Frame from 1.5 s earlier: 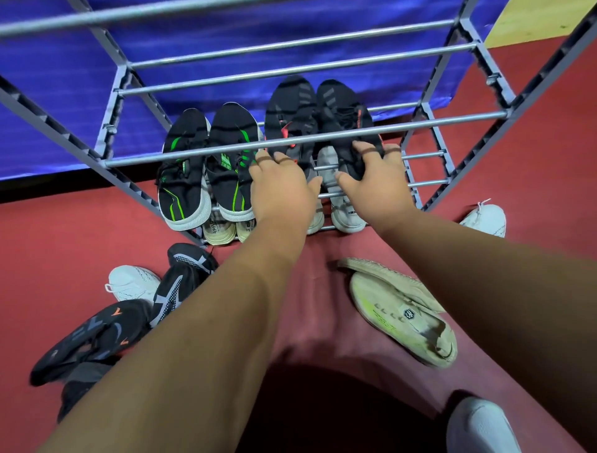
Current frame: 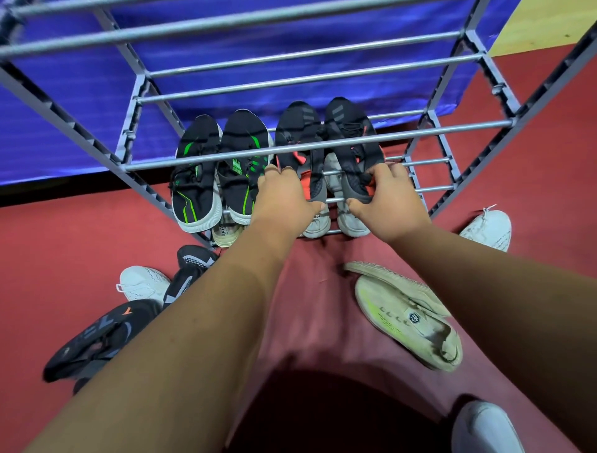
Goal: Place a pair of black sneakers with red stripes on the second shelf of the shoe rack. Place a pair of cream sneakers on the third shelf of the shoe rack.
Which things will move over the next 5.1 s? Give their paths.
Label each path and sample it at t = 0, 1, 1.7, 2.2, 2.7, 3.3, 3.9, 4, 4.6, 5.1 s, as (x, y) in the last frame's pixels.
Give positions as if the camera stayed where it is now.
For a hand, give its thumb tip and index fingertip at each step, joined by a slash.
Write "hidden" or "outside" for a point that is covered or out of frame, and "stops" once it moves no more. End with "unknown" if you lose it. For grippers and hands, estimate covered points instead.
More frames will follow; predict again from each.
black sneaker with red stripe: (300, 149) (302, 182) stops
cream sneaker: (408, 323) (408, 323) (386, 359) (380, 372) (362, 358) (310, 312) (304, 311) (301, 314) (221, 424) hidden
cream sneaker: (399, 281) (396, 286) (383, 301) (378, 308) (375, 308) (373, 306) (368, 306) (365, 305) (368, 377) outside
left hand: (324, 203)/(291, 184) (349, 321)/(348, 327) (366, 336)/(357, 339) (358, 336)/(345, 335) (341, 344)/(333, 337) (348, 351)/(288, 316) (329, 344)/(283, 327) (325, 336)/(286, 324) (238, 420)/(208, 413) unknown
right hand: (349, 201)/(365, 179) (416, 317)/(437, 297) (413, 322)/(411, 320) (402, 328)/(403, 308) (399, 326)/(407, 309) (395, 343)/(406, 301) (380, 343)/(400, 311) (378, 343)/(397, 309) (384, 396)/(416, 370) outside/(387, 430)

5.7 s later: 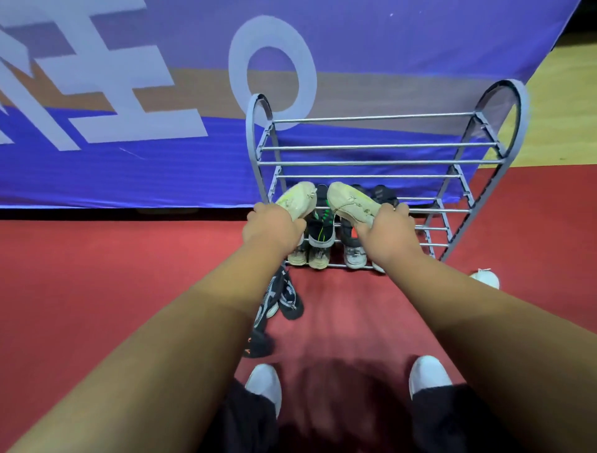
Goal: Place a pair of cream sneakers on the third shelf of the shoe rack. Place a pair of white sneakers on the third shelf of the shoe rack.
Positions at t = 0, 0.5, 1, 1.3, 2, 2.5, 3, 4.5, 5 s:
cream sneaker: (295, 203) (298, 176) (294, 180) stops
cream sneaker: (354, 205) (342, 176) (336, 179) (331, 178) (320, 179) stops
white sneaker with green accents: (485, 279) (485, 279) (485, 279) (485, 279) (485, 279) (485, 279) (485, 279) (347, 297) (312, 289)
left hand: (295, 221)/(273, 217) (302, 194)/(282, 186) (304, 201)/(279, 189) (302, 195)/(274, 181) (298, 194)/(275, 181) (288, 207)/(279, 190) (333, 257)/(328, 260) (314, 305)/(306, 311) (266, 310)/(248, 300)
right hand: (362, 223)/(383, 218) (343, 192)/(358, 185) (334, 202)/(348, 189) (321, 198)/(342, 188) (311, 205)/(328, 188) (332, 215)/(344, 195) (389, 264)/(392, 261) (345, 338)/(340, 328) (303, 316)/(308, 306)

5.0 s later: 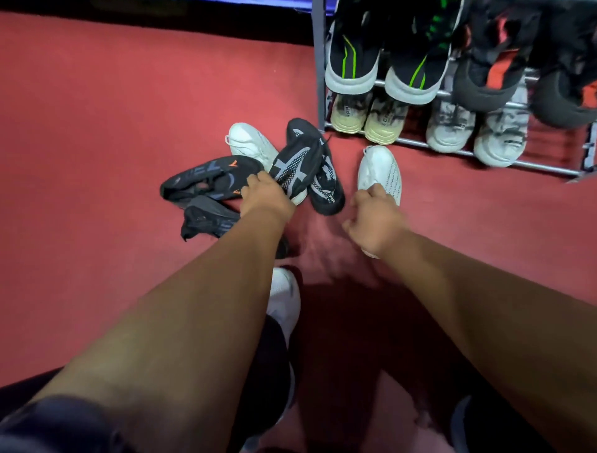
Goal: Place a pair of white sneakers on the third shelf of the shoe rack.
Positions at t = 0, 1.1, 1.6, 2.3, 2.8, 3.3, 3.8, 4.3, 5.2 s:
white sneaker with green accents: (253, 146) (262, 155) (264, 156) (293, 195) (461, 110) outside outside outside outside
white sneaker with green accents: (379, 185) (378, 196) (381, 193) (420, 214) outside outside outside outside outside
black sneaker with white stripes: (296, 166) (318, 265) stops
left hand: (290, 201)/(263, 181) (302, 194)/(280, 170) (299, 191)/(284, 180) (306, 202)/(275, 191) (566, 214)/(445, 122) outside outside outside outside
right hand: (348, 220)/(357, 205) (365, 217)/(384, 206) (365, 240)/(392, 197) (421, 235)/(441, 233) outside outside outside outside outside

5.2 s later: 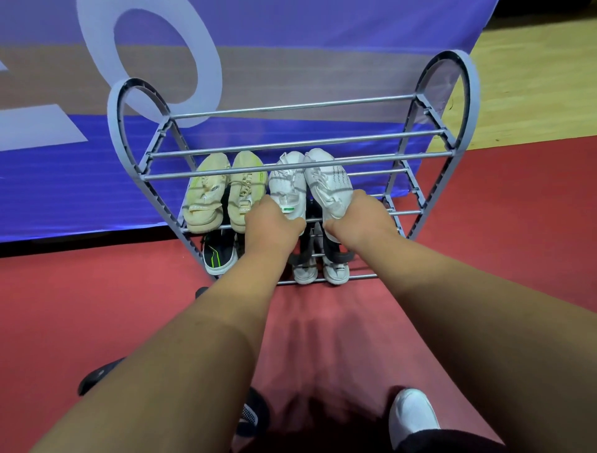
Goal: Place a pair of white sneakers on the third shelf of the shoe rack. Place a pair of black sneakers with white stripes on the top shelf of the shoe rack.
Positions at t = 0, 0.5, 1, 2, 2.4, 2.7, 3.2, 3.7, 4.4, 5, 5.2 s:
white sneaker with green accents: (288, 185) (292, 181) (294, 181) (293, 187) (280, 203) stops
white sneaker with green accents: (328, 183) (337, 178) (335, 179) (337, 185) (331, 199) stops
black sneaker with white stripes: (252, 414) (252, 414) (252, 414) (252, 414) (252, 414) (252, 414) (252, 414) (237, 405) (249, 386) (238, 385) (237, 385)
black sneaker with white stripes: (227, 323) (227, 323) (227, 323) (227, 323) (227, 323) (227, 323) (227, 323) (222, 318) (236, 326) (299, 347) (297, 343)
left hand: (299, 220)/(282, 213) (304, 214)/(282, 209) (313, 221)/(284, 205) (288, 233)/(283, 209) (269, 266)/(260, 259) (206, 291)/(202, 298) (180, 396)/(174, 399) (202, 402)/(207, 377) (218, 406)/(211, 382) (242, 398)/(232, 413) (264, 408)/(225, 412)
right hand: (328, 223)/(346, 208) (330, 209)/(354, 199) (327, 220)/(354, 199) (348, 236)/(353, 212) (315, 258)/(326, 261) (243, 302)/(256, 307) (249, 373)/(256, 365) (233, 358)/(231, 334) (252, 341)/(254, 338) (297, 371)/(318, 369) (296, 380)/(315, 350)

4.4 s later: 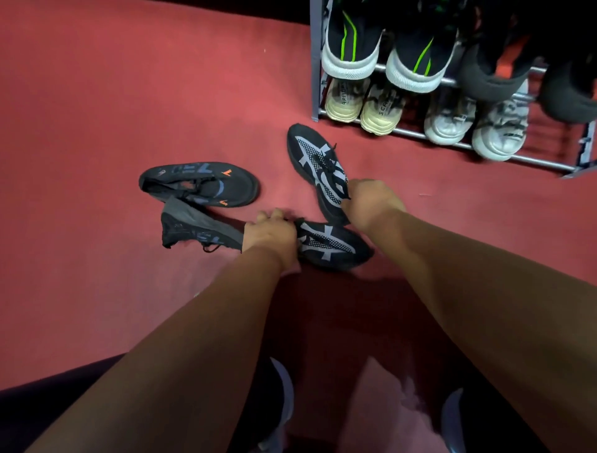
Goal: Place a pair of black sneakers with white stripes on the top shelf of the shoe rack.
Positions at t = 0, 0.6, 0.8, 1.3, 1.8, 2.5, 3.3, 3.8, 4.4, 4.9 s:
black sneaker with white stripes: (324, 244) (314, 239) (315, 240) (313, 237) (326, 227) hidden hidden hidden hidden hidden
black sneaker with white stripes: (319, 173) (403, 228) (400, 222) (397, 219) (427, 235) hidden hidden hidden hidden hidden
left hand: (294, 254)/(287, 226) (324, 257)/(306, 265) (347, 275)/(300, 263) (336, 280)/(295, 255) (339, 268)/(310, 242) unknown
right hand: (352, 198)/(351, 196) (408, 254)/(426, 259) (396, 261)/(428, 236) (397, 262)/(425, 240) (445, 270)/(453, 258) unknown

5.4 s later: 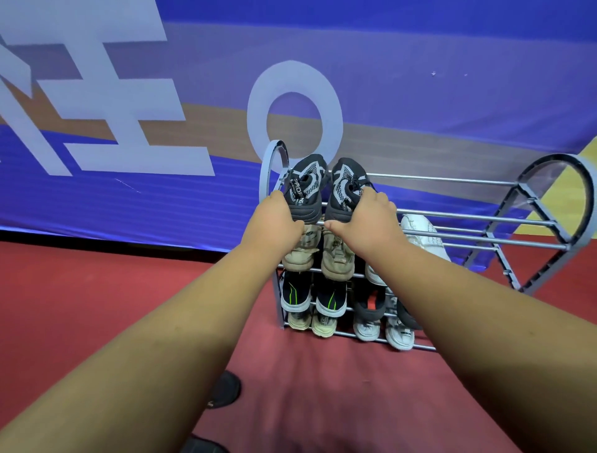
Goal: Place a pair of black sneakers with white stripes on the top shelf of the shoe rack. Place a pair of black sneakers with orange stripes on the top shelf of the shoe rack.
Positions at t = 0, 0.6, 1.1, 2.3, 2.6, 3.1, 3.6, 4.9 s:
black sneaker with orange marks: (224, 389) (224, 389) (224, 389) (224, 389) (224, 389) (268, 389) (257, 407) (286, 398)
black sneaker with orange marks: (202, 446) (202, 446) outside (257, 392) outside outside (324, 421) (355, 403)
left hand: (295, 220)/(286, 208) (207, 352)/(196, 361) (182, 417)/(171, 430) (245, 405)/(253, 378) (232, 423)/(243, 416) (244, 411)/(243, 372) (263, 449)/(227, 421) (296, 447)/(278, 429)
right hand: (325, 222)/(361, 201) (273, 335)/(282, 312) (237, 398)/(246, 377) (327, 392)/(329, 392) (298, 409)/(307, 421) outside (315, 436)/(340, 402) (348, 435)/(373, 390)

